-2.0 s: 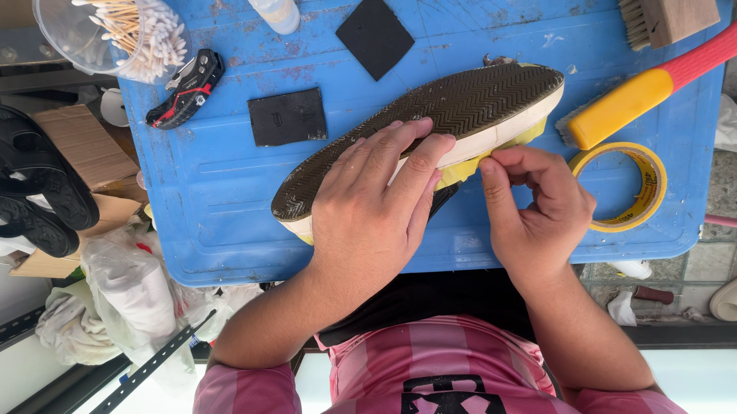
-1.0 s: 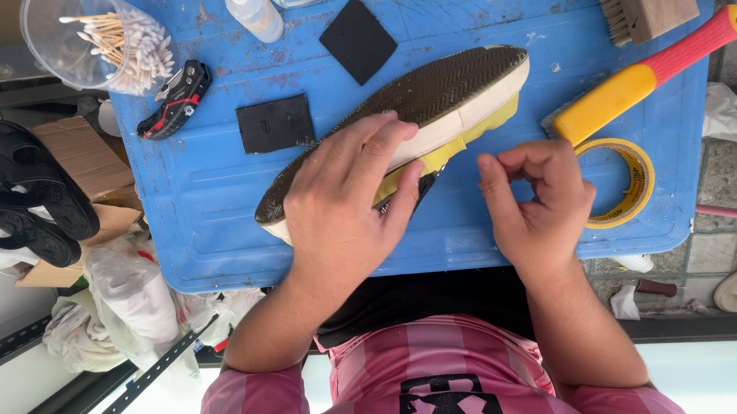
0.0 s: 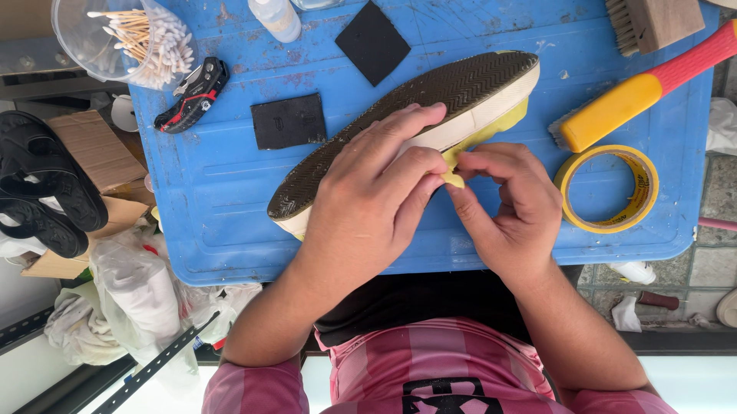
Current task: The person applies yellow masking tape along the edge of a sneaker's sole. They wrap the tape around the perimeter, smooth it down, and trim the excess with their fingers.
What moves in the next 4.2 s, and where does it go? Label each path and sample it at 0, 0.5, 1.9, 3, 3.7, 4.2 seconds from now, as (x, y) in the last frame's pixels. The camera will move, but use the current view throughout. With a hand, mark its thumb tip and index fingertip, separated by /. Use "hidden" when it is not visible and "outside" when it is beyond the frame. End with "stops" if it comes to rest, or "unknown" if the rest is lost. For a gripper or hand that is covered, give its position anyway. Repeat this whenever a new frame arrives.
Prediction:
strip of yellow masking tape: (447, 173) (434, 187) (434, 185) (443, 178) (445, 175) (435, 183)
left hand: (440, 178)/(434, 170) (431, 183)/(427, 176) (436, 178)/(431, 171) (444, 172)/(441, 159) (425, 180)/(441, 121) (431, 198)/(430, 168)
right hand: (451, 187)/(465, 157) (444, 168)/(456, 157) (438, 175)/(446, 162) (438, 213)/(443, 188) (457, 180)/(464, 170) (467, 156)/(482, 156)

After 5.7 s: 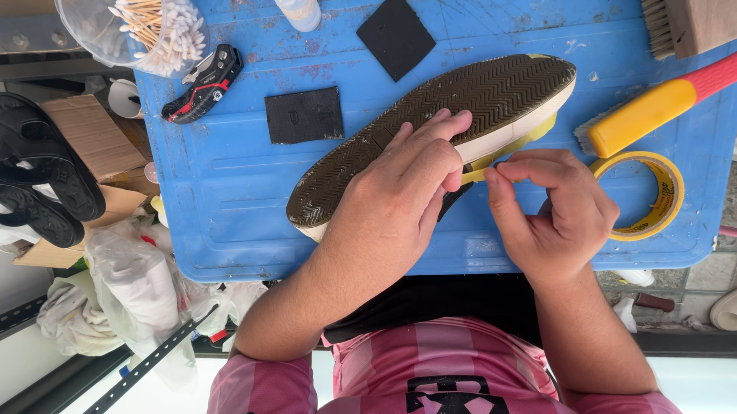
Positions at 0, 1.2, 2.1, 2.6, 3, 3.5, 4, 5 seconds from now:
black slip-on sneaker with white sole: (432, 140) (424, 155) (421, 154) (424, 153) (426, 153) (430, 146) stops
strip of yellow masking tape: (471, 176) (440, 210) (429, 207) (432, 205) (433, 204) (442, 193) (445, 189) (453, 187)
left hand: (446, 178)/(444, 175) (415, 233)/(369, 175) (384, 224)/(365, 181) (389, 217)/(374, 185) (395, 210)/(374, 186) (419, 191)/(378, 185) (424, 185)/(369, 176) (435, 183)/(371, 180)
right hand: (489, 164)/(510, 167) (501, 194)/(531, 196) (495, 184)/(520, 189) (488, 186)/(509, 189) (485, 184)/(507, 189) (482, 177)/(507, 184) (483, 168)/(509, 181) (509, 155)/(533, 166)

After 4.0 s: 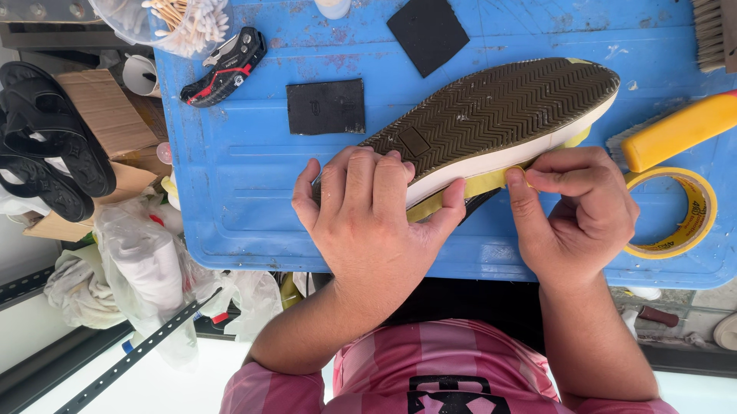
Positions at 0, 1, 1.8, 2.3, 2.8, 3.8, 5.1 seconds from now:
black slip-on sneaker with white sole: (464, 138) (468, 139) (457, 148) (459, 148) (455, 156) (465, 148) (467, 151)
strip of yellow masking tape: (474, 185) (482, 183) (444, 194) (436, 195) (448, 197) (458, 189) (455, 182)
left hand: (455, 180)/(401, 167) (467, 178)/(402, 171) (414, 212)/(422, 176) (395, 225)/(419, 196) (372, 244)/(386, 230) (401, 210)/(402, 198) (415, 177)/(392, 144)
right hand: (513, 167)/(541, 181) (540, 156)/(564, 168) (496, 186)/(466, 186) (465, 214)/(441, 195) (519, 206)/(520, 175) (517, 155)/(557, 148) (521, 165)/(549, 134)

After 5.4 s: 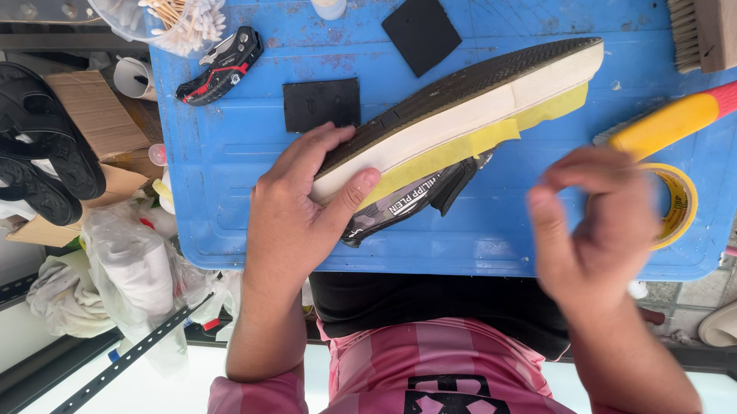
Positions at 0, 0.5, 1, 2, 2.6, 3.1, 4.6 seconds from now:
black slip-on sneaker with white sole: (455, 136) (471, 161) (482, 187) (493, 148) (500, 145) (496, 139) (507, 148)
strip of yellow masking tape: (435, 160) (471, 203) (479, 212) (504, 157) (510, 154) (491, 149) (511, 160)
left hand: (379, 169)/(348, 126) (465, 278)/(414, 190) (471, 268)/(450, 258) (484, 161)/(458, 114) (487, 151)/(467, 119) (468, 147)/(480, 107) (447, 189)/(430, 154)
right hand: (530, 187)/(552, 174) (508, 270)/(559, 181) (564, 244)/(565, 179) (532, 175)/(555, 102) (531, 172)/(523, 102) (509, 156)/(536, 86) (639, 126)/(646, 105)

